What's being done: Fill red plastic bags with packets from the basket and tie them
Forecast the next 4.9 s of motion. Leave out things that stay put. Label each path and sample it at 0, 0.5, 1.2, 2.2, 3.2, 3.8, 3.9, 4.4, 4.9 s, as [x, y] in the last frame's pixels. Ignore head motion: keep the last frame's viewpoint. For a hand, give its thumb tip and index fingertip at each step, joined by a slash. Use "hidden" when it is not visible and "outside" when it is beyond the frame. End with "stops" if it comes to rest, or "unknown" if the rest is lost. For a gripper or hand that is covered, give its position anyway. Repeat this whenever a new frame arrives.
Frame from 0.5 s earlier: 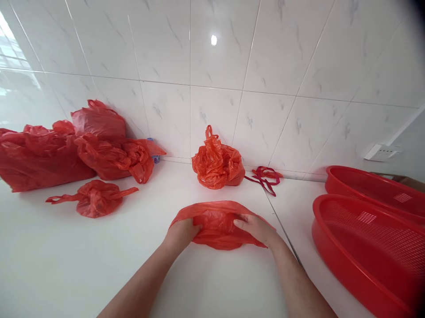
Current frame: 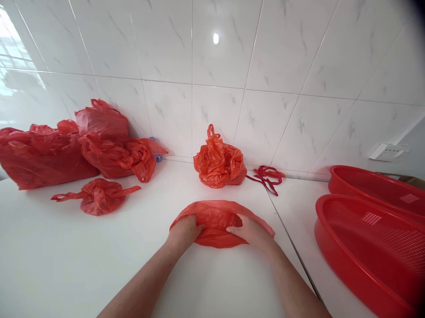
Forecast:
red plastic bag: [218, 223] [218, 223] [228, 229] [220, 229] [217, 226] [217, 231] [217, 231] [219, 229] [221, 227]
right hand: [232, 226]/[232, 216] [231, 218]/[230, 221] [242, 206]/[247, 196] [236, 213]/[236, 219] [225, 227]/[221, 215] [225, 229]/[221, 215] [226, 225]/[222, 212] [229, 219]/[222, 211] [277, 229]/[269, 220]

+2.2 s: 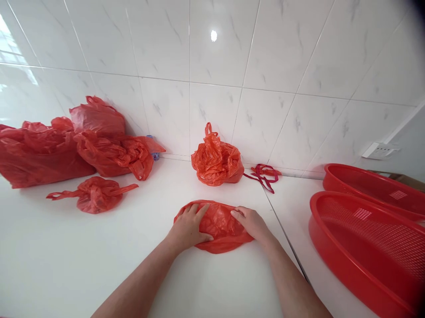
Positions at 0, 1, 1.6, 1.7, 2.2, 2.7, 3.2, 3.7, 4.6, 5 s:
left hand: [209, 238]/[209, 206] [228, 258]/[231, 262] [197, 210]/[200, 199] [197, 209]/[199, 199] [194, 206]/[196, 201] [193, 205]/[193, 199] [192, 204]/[192, 200] [193, 205]/[193, 200] stops
right hand: [233, 210]/[233, 216] [222, 224]/[219, 212] [223, 225]/[218, 212] [223, 222]/[219, 209] [226, 216]/[220, 209] [273, 225]/[265, 216] [393, 305]/[405, 289] [348, 287]/[356, 266] [398, 288]/[409, 268] [401, 312]/outside

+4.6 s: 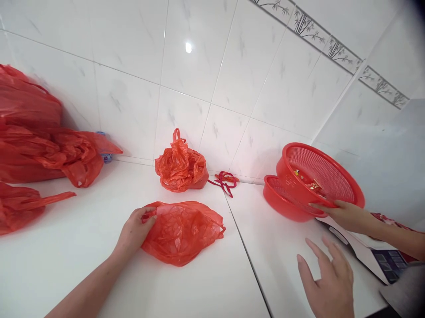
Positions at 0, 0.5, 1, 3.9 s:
red plastic basket: [320, 179] [320, 179] [275, 221] [277, 242]
yellow and red snack packets: [300, 175] [300, 175] [300, 175] [169, 222]
right hand: [300, 256]/[305, 241] [301, 271]/[315, 258] [276, 268]/[282, 247] [188, 232]/[168, 232]

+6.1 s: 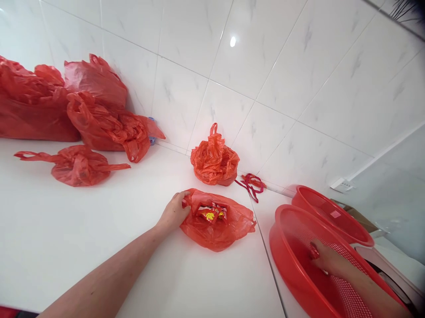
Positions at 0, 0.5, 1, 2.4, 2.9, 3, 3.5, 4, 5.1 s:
red snack packet: hidden [307, 253] [300, 219] [215, 211] [215, 211] [215, 211] [215, 211] [215, 211] [225, 205]

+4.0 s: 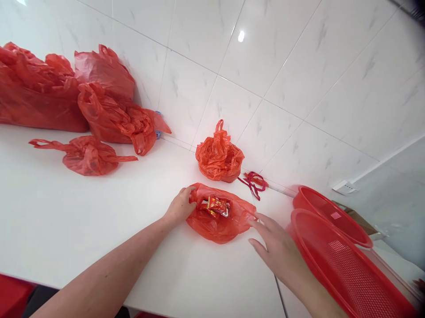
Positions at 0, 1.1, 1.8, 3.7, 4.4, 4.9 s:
red snack packet: [218, 205] [229, 200] [217, 206] hidden hidden hidden
left hand: [192, 204]/[197, 189] [191, 198]/[196, 182] [190, 192]/[195, 179] [210, 203]/[209, 194] [200, 191]/[203, 185] [203, 191]/[201, 190]
right hand: [255, 238]/[249, 223] [235, 205]/[231, 192] [250, 205]/[258, 193] [239, 198]/[237, 198] [260, 176]/[254, 175] unknown

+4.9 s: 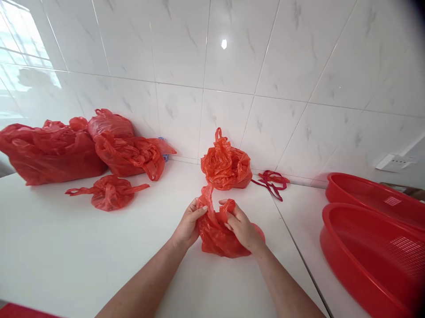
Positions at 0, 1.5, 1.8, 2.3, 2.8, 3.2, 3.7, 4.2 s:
red plastic bag: [222, 233] [235, 236] [233, 236] [239, 236] [243, 236] [242, 220] [242, 221] [234, 226]
left hand: [208, 207]/[206, 205] [223, 208]/[222, 211] [224, 209]/[222, 213] [227, 216]/[227, 218] [224, 213]/[223, 217] [203, 200]/[205, 202] [210, 202]/[208, 197] [224, 225]/[228, 205]

